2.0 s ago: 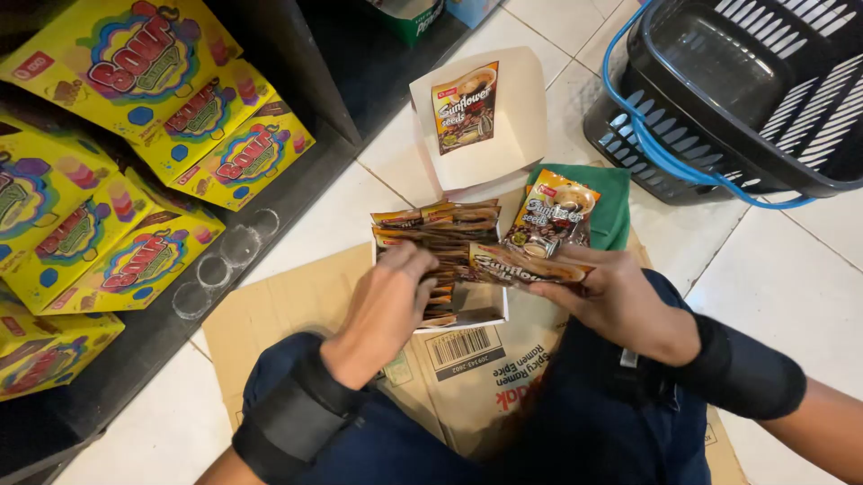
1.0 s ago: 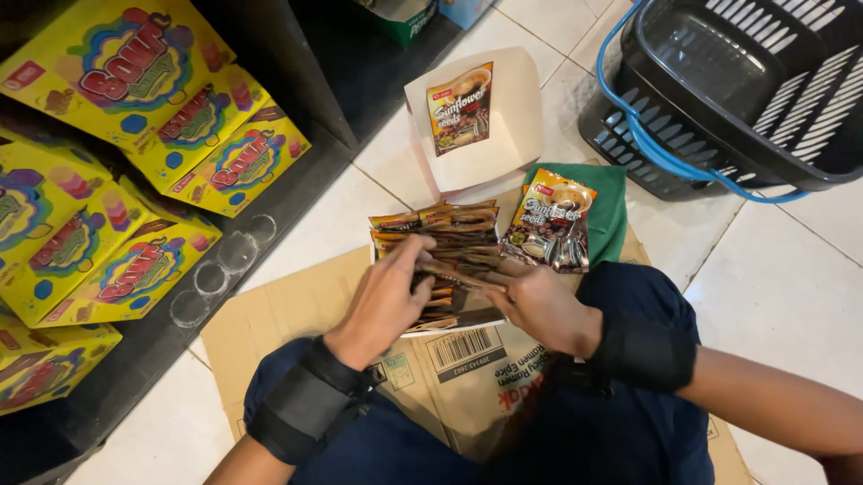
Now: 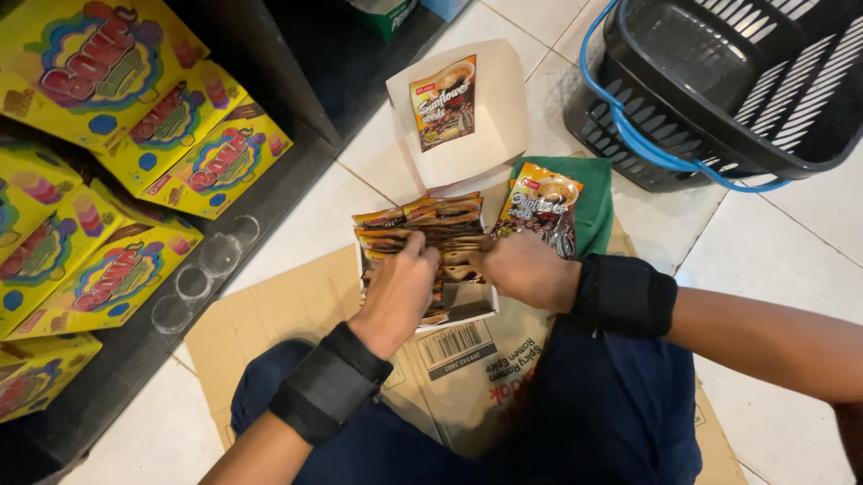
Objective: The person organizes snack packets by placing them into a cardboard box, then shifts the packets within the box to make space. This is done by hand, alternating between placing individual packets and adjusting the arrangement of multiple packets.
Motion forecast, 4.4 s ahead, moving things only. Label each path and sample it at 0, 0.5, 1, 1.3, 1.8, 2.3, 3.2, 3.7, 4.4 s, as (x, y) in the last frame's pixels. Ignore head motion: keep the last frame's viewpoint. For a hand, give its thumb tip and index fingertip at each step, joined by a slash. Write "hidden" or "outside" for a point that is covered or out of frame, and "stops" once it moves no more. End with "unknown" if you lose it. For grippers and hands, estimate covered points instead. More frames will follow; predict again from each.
sunflower seed packet: (539, 209) (531, 210) (527, 224) (546, 226) (497, 276) (440, 286) (464, 272) (461, 270) hidden
left hand: (425, 282)/(429, 269) (451, 286)/(444, 265) (433, 256)/(434, 235) (417, 280)/(416, 258) (410, 295)/(419, 284) (413, 297)/(415, 271) (424, 293)/(423, 283) (422, 285)/(429, 271) (452, 284)/(459, 272)
right hand: (488, 280)/(480, 266) (541, 205)/(553, 176) (559, 206)/(543, 192) (639, 220)/(602, 201) (566, 297)/(535, 264) (477, 315)/(460, 296) (484, 287)/(478, 276) (483, 295)/(483, 288) (509, 198)/(526, 159)

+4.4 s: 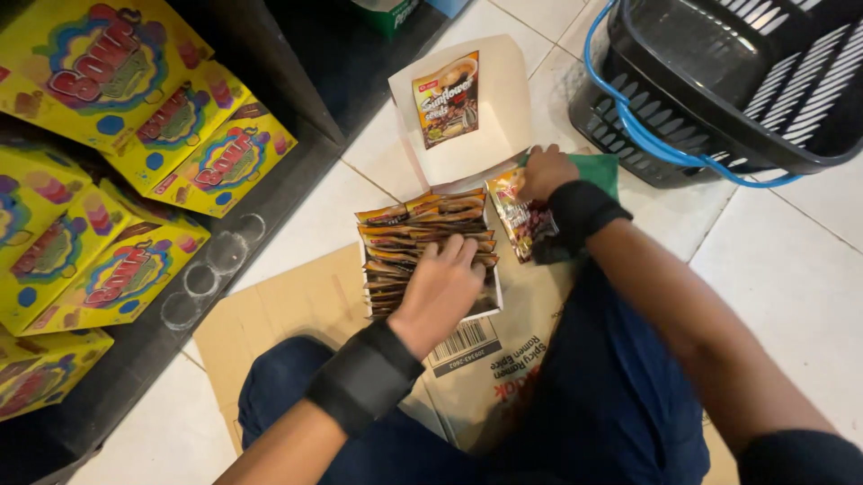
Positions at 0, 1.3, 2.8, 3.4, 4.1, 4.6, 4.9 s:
sunflower seed packet: (523, 213) (501, 296) (574, 291) (525, 286) hidden hidden hidden
left hand: (461, 285)/(468, 272) (415, 301)/(430, 289) (421, 326)/(431, 310) (425, 290)/(425, 262) (422, 295)/(431, 263) (466, 299)/(469, 284) (470, 302)/(467, 293)
right hand: (520, 195)/(537, 156) (541, 287)/(538, 279) (550, 296)/(553, 289) (489, 315)/(472, 291) (496, 273)/(495, 257) (465, 100)/(448, 68) (456, 85)/(447, 63)

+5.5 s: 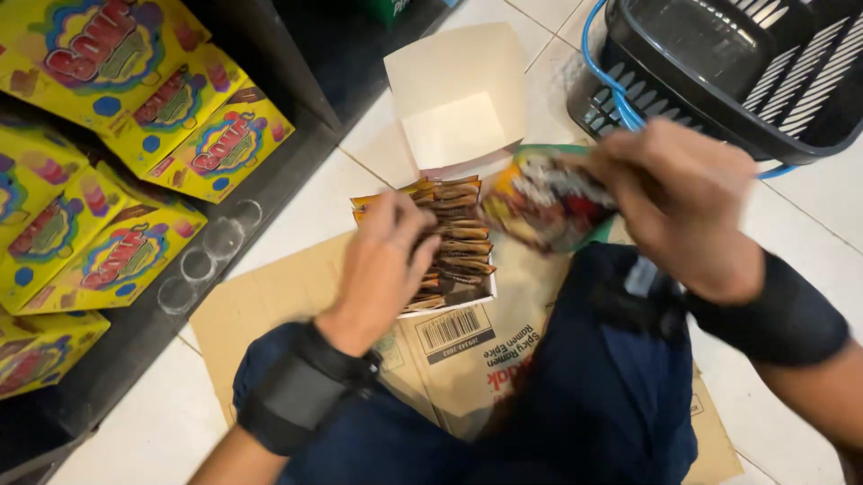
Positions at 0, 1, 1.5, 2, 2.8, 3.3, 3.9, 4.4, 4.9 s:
sunflower seed packet: (546, 199) (467, 296) (443, 277) (462, 280) (449, 277) (456, 282) hidden hidden hidden
packed row of sunflower seed packets: (429, 241) (427, 248) (427, 248) (428, 245) (427, 243) (429, 245) (426, 244) (423, 245) (412, 251)
left hand: (447, 248)/(433, 226) (392, 294)/(408, 279) (417, 290)/(406, 254) (428, 291)/(428, 286) (408, 279)/(415, 269) (423, 274)/(422, 269) (416, 272)/(415, 234) (375, 208)/(374, 204) (376, 255)/(394, 230)
right hand: (599, 155)/(607, 149) (484, 306)/(466, 273) (473, 297)/(475, 275) (492, 311)/(479, 298) (468, 287)/(473, 286) (469, 295)/(466, 285) (492, 277)/(500, 261) (479, 269)/(480, 246) (454, 271)/(442, 255)

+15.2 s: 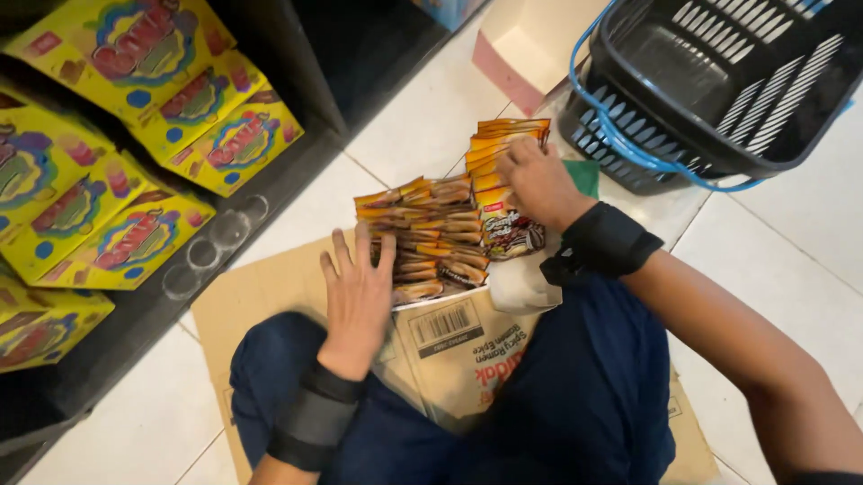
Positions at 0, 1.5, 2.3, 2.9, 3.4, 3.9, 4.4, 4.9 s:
sunflower seed packet: (510, 218) (471, 265) (425, 259) (439, 317) (399, 274) (424, 250) (421, 261) (412, 260)
left hand: (383, 284)/(389, 237) (406, 304)/(411, 282) (406, 315)/(409, 299) (412, 323)/(407, 307) (413, 328)/(409, 305) (416, 310)/(413, 295) (403, 287)/(402, 278) (414, 307)/(396, 276)
right hand: (507, 204)/(499, 174) (513, 252)/(510, 245) (464, 256)/(451, 246) (484, 372)/(471, 350) (454, 278)/(446, 260) (441, 235)/(438, 221) (453, 279)/(433, 257) (442, 276)/(426, 258)

